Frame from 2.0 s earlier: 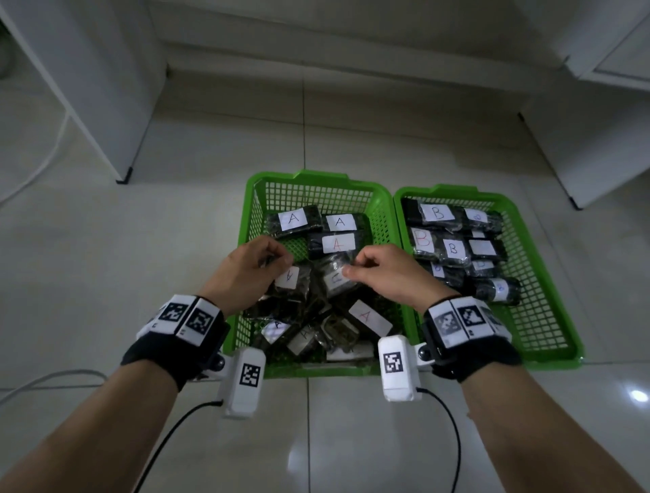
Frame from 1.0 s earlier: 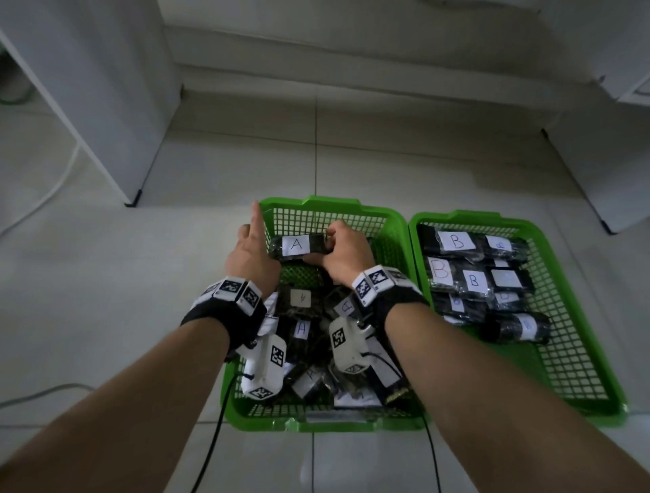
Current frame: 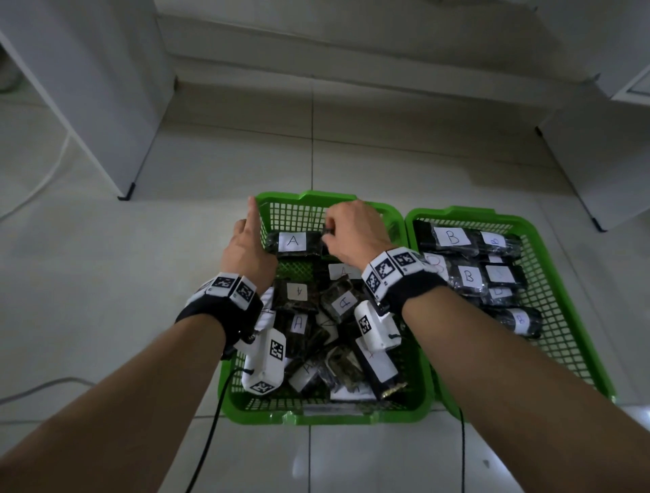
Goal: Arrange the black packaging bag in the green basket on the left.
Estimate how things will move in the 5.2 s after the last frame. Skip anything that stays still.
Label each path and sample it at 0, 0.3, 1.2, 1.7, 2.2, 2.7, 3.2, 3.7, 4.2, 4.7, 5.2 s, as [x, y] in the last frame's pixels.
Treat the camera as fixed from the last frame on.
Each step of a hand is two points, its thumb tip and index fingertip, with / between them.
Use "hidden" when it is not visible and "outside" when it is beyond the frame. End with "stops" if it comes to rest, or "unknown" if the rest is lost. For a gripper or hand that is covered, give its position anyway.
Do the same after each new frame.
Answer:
black bag with A label: hidden hidden [339, 247] [335, 243] [338, 246] [352, 245] stops
black bag with A label: [297, 292] [297, 292] [297, 292] [297, 292] [297, 292] [297, 292] [306, 296] [321, 224] [317, 236] [305, 241] [305, 241]
left hand: [261, 259]/[250, 198] [261, 259]/[250, 197] [263, 258]/[250, 196] [262, 259]/[251, 197] [261, 257]/[251, 196] [286, 279]/[296, 262] [294, 323]/[288, 300] [326, 230]/[327, 211] [294, 251]/[305, 229] [342, 323]/[325, 299] [360, 354]/[377, 319]
right hand: [329, 239]/[331, 236] [338, 255]/[329, 246] [354, 262]/[341, 250] [349, 267]/[342, 259] [340, 267]/[334, 236] [372, 286]/[377, 244] [374, 290]/[377, 269] [371, 292]/[376, 282] [369, 292]/[374, 284] [370, 291]/[371, 280] [397, 293]/[370, 268]

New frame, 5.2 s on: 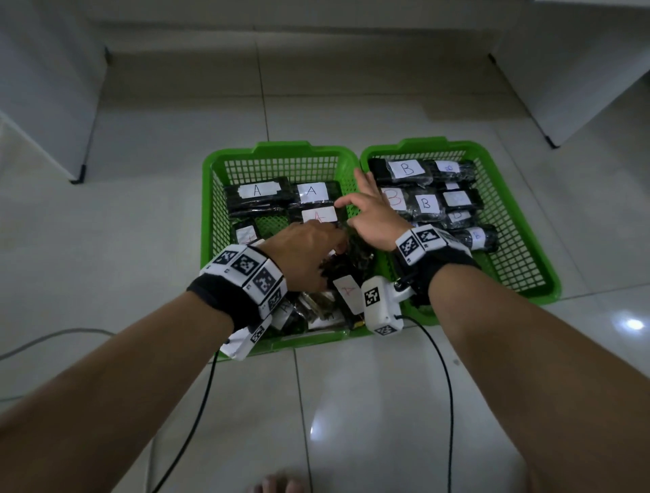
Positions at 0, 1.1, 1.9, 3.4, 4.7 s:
gold-edged black bag with red A label: [348, 294] [228, 167] [225, 181] [275, 226] [268, 227]
left hand: [327, 285]/[340, 252] [229, 189]/[214, 165] [225, 206]/[216, 175] [249, 246]/[266, 248] [267, 239]/[270, 240]
right hand: [358, 228]/[330, 210] [291, 203]/[295, 197] [237, 302]/[243, 264] [288, 291]/[294, 271] [321, 254]/[316, 243]

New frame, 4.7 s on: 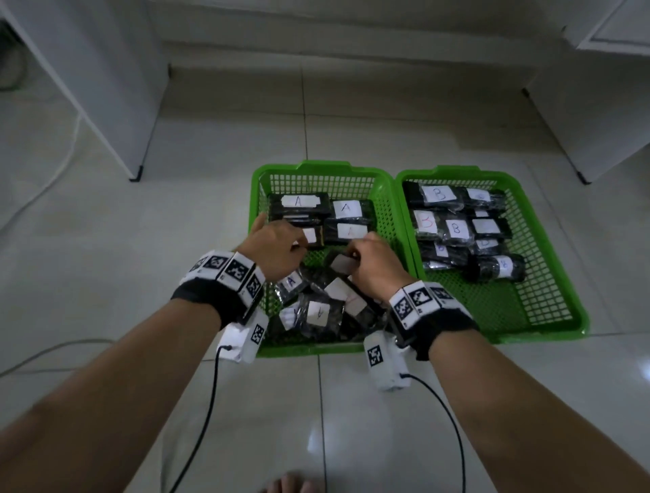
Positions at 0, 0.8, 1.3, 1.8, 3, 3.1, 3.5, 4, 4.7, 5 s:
black bag with red A label: [346, 296] [338, 283] [341, 277] [322, 239] [289, 230] [289, 230] [297, 232] stops
black bag with A label: hidden hidden hidden [320, 265] [320, 265] [320, 265] [316, 257] [313, 234] [272, 202] [279, 186]
black bag with small A label: hidden hidden hidden hidden hidden hidden hidden hidden [330, 258] [366, 187]
left hand: [305, 247]/[307, 248] [305, 250]/[308, 249] [315, 268]/[316, 266] [307, 251]/[304, 253] [259, 247]/[258, 190] [259, 247]/[258, 190] [261, 247]/[260, 190] [306, 256]/[306, 224] [262, 215]/[263, 204] [273, 200]/[268, 186]
right hand: [353, 266]/[348, 256] [320, 288]/[333, 281] [324, 279]/[340, 280] [335, 245]/[340, 235] [308, 242]/[307, 228] [310, 240]/[307, 228] [314, 270]/[325, 254] [321, 257]/[323, 224] [352, 261]/[343, 258] [360, 203]/[379, 205]

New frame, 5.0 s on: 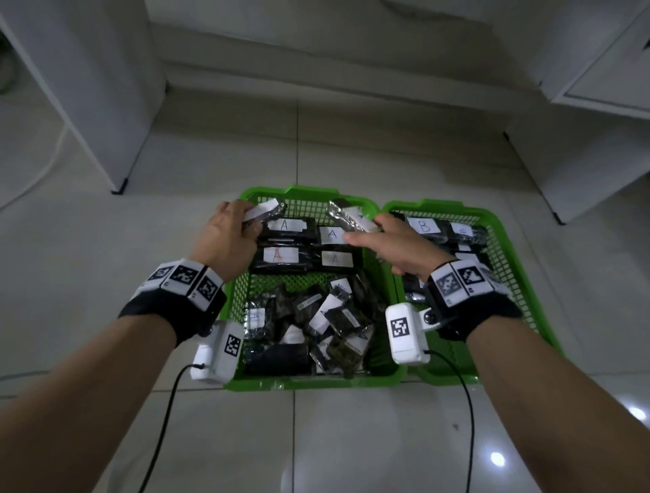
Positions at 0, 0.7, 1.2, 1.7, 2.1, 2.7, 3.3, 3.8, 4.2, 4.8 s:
black bag with A label: [264, 210] [251, 207] [275, 232] [335, 217] [349, 224] [337, 225] [326, 229] [320, 240] [287, 253] [292, 278]
black bag with small A label: [350, 217] [283, 243] [288, 241] [293, 240] [297, 241] [296, 243] [296, 243] [295, 260] hidden hidden
left hand: [256, 225]/[253, 210] [246, 221]/[245, 211] [267, 249]/[268, 219] [306, 244]/[302, 212] [294, 263]/[299, 242] [291, 271]/[298, 238] [290, 270]/[298, 239] [298, 241]/[298, 228] [280, 272]/[289, 263] [284, 262]/[297, 270]
right hand: [344, 233]/[363, 235] [294, 261]/[300, 238] [301, 255]/[297, 205] [343, 232]/[341, 214] [356, 234]/[360, 218] [336, 241]/[350, 236] [319, 243]/[334, 247] [327, 247]/[332, 239] [324, 287]/[319, 285] [336, 275]/[331, 264]

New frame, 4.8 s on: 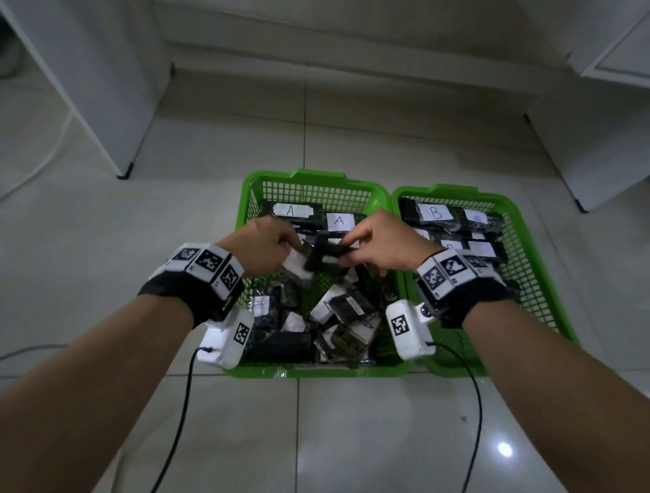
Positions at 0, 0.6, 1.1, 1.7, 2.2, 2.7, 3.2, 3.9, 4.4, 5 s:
black bag with A label: [298, 264] [294, 296] [294, 296] [294, 296] [294, 296] [295, 297] [316, 285] [300, 263] [302, 278] [311, 292]
small black bag with blue A label: [327, 254] [368, 234] [337, 218] [335, 214] [345, 216] stops
long black bag with narrow label: hidden hidden hidden hidden hidden hidden hidden [358, 273] [339, 291] [331, 273]
left hand: [289, 248]/[302, 257] [292, 246]/[300, 221] [283, 236]/[296, 225] [288, 236]/[295, 221] [298, 277]/[299, 266] [296, 310]/[288, 292] [311, 285]/[306, 280] [282, 260]/[278, 275] [305, 272]/[279, 289] [322, 298]/[325, 268]
right hand: [342, 262]/[338, 251] [381, 230]/[366, 209] [342, 223]/[340, 217] [345, 228]/[341, 223] [343, 279]/[336, 267] [334, 295]/[333, 289] [375, 295]/[364, 266] [372, 265]/[357, 252] [346, 308]/[345, 288] [357, 300]/[342, 286]

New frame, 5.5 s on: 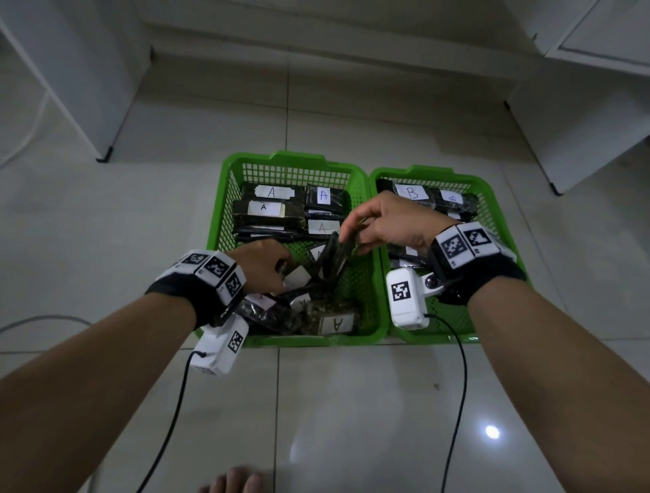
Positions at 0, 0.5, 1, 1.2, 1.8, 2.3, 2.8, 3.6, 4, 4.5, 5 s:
black bag with A label: [297, 278] [283, 242] [298, 259] [305, 265] [268, 256] [268, 256] [270, 269] [276, 216] [248, 233] [261, 231] [261, 231]
black bag with A label: hidden hidden hidden hidden [335, 209] [320, 217] [323, 220] [323, 220] [323, 220] [323, 220] hidden
long black bag with narrow label: [337, 255] [334, 269] [329, 299] [337, 296] [337, 296] [337, 296] [337, 296] [337, 296] hidden hidden hidden
black bag with blue A label: hidden [262, 312] [262, 312] [262, 312] [262, 312] [262, 312] [262, 312] [262, 312] [262, 312] [244, 285] [272, 186]
left hand: [285, 288]/[290, 269] [279, 244]/[280, 242] [293, 258]/[299, 255] [301, 263]/[305, 257] [295, 216]/[288, 218] [274, 239]/[284, 209] [258, 275]/[263, 259] [257, 204]/[266, 200] [217, 240]/[244, 220] [224, 231]/[245, 216] [232, 228]/[249, 198]
right hand: [364, 243]/[343, 243] [366, 249]/[349, 252] [363, 266]/[345, 265] [341, 261]/[316, 238] [346, 227]/[346, 211] [335, 231]/[331, 223] [315, 269]/[316, 262] [278, 236]/[280, 212] [276, 267]/[273, 258] [253, 299]/[262, 284] [281, 202]/[287, 187]

